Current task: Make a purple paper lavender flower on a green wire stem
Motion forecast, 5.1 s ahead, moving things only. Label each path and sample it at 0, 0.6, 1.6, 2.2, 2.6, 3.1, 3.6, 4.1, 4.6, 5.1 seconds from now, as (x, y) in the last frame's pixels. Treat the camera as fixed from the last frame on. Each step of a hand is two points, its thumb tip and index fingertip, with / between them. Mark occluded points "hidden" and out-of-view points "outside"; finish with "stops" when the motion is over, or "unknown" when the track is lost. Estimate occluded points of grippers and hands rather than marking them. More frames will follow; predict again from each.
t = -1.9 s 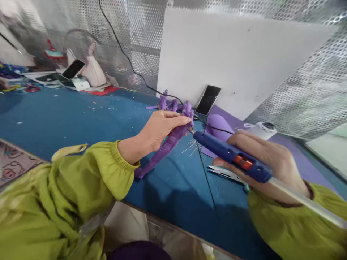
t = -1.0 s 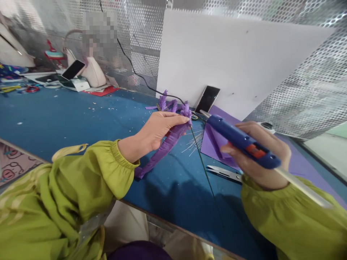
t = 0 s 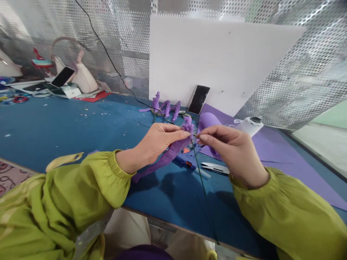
purple paper lavender with fringed strip and wire stem: (189, 136) (192, 143) (192, 143) (190, 143) (190, 143) (191, 143) (195, 141) (194, 144) stops
left hand: (193, 134)/(191, 137) (196, 141)/(194, 147) (197, 140)/(190, 149) (192, 139)/(187, 147) (191, 140)/(189, 147) (191, 139)/(189, 147) (196, 138)/(195, 147) (196, 143)/(194, 150) (192, 141)/(190, 149) (191, 141)/(188, 152)
right hand: (200, 137)/(198, 138) (193, 144)/(196, 150) (198, 145)/(198, 152) (194, 140)/(198, 148) (192, 144)/(192, 149) (194, 142)/(195, 147) (195, 143)/(199, 146) (199, 146)/(201, 150) (196, 144)/(196, 151) (193, 144)/(195, 149)

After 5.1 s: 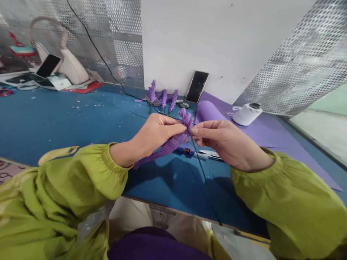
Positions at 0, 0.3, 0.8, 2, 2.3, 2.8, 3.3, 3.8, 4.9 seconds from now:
left hand: (188, 127)/(184, 139) (187, 128)/(187, 141) (191, 130)/(189, 137) (186, 127)/(173, 139) (187, 128)/(179, 143) (187, 130)/(187, 139) (189, 128)/(189, 137) (189, 128)/(188, 137) (185, 130)/(177, 138)

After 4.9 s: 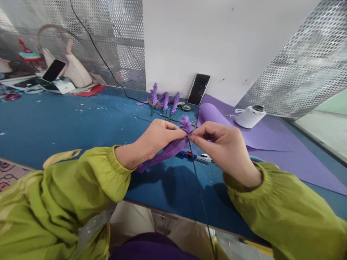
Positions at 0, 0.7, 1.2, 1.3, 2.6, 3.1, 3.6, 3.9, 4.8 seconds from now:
blue hot glue gun: (188, 155) (188, 155) (188, 155) (188, 155) (185, 153) (238, 107) (218, 133) (214, 134) (214, 138)
purple paper lavender with fringed strip and wire stem: (187, 136) (188, 137) (188, 137) (187, 137) (181, 121) (171, 110) stops
left hand: (186, 134)/(178, 142) (186, 136)/(179, 145) (193, 137)/(188, 141) (191, 134)/(186, 140) (187, 117)/(182, 121) (176, 102)/(174, 109) (175, 99)/(173, 106) (176, 101)/(173, 109) (177, 101)/(174, 108)
right hand: (191, 136)/(192, 141) (188, 139)/(191, 141) (189, 141)/(193, 142) (187, 140)/(191, 142) (190, 144)/(181, 143) (214, 118)/(215, 114) (201, 145)/(207, 135) (199, 145)/(207, 135) (198, 148)/(213, 142)

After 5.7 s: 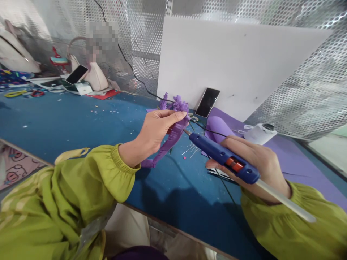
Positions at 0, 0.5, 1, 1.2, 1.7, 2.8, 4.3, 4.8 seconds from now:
blue hot glue gun: (223, 157) (214, 163) (227, 126) (193, 150) (191, 162) (184, 158) stops
purple paper lavender with fringed strip and wire stem: (183, 118) (182, 118) (182, 120) (187, 126) (194, 139) (206, 196) (196, 181) (193, 181)
left hand: (190, 113)/(186, 118) (189, 112)/(185, 118) (188, 113)/(184, 119) (193, 119)/(190, 124) (202, 134)/(198, 138) (211, 199)/(206, 206) (200, 182)/(197, 183) (199, 181)/(191, 189)
right hand: (205, 164)/(225, 162) (202, 169)/(222, 168) (212, 141)/(217, 136) (200, 157)/(196, 152) (205, 158)/(192, 152) (210, 203)/(213, 208) (205, 185)/(203, 191) (202, 189)/(196, 191)

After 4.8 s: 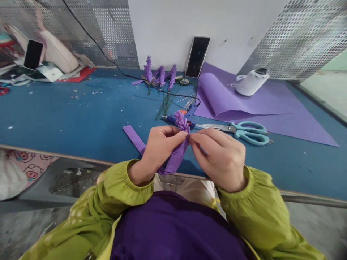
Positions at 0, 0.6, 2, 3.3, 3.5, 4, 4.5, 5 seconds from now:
purple paper lavender with fringed strip and wire stem: (186, 135) (191, 137) (194, 136) (194, 139) (194, 139) (195, 137) (195, 139) (192, 140)
left hand: (191, 134)/(185, 142) (190, 135)/(191, 142) (195, 137)/(193, 140) (193, 137)/(192, 145) (192, 138)/(191, 146) (194, 136)/(195, 143) (196, 139)/(192, 146) (193, 139)/(187, 148)
right hand: (194, 139)/(189, 143) (194, 137)/(196, 139) (199, 137)/(199, 139) (198, 138)/(200, 142) (198, 139)/(199, 144) (198, 141)/(200, 142) (202, 140)/(201, 145) (198, 141)/(194, 148)

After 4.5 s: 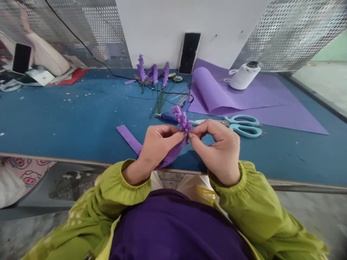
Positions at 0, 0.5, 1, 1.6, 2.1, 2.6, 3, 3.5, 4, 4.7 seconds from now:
purple paper lavender with fringed strip and wire stem: (187, 134) (184, 135) (186, 135) (185, 135) (186, 134) (186, 134) (183, 135) (189, 127) (186, 111) (182, 112)
left hand: (188, 134)/(184, 141) (185, 135)/(180, 144) (184, 134)/(183, 143) (182, 135)/(184, 142) (184, 135)/(185, 141) (185, 134)/(181, 141) (182, 133)/(179, 143) (184, 127)/(185, 135) (182, 109)/(179, 120) (184, 113)/(182, 119)
right hand: (194, 135)/(193, 140) (190, 137)/(187, 143) (191, 133)/(193, 139) (187, 137)/(190, 139) (188, 137)/(190, 138) (193, 138)/(191, 140) (191, 139)/(185, 142) (192, 126)/(194, 132) (186, 112)/(188, 114) (183, 114)/(187, 116)

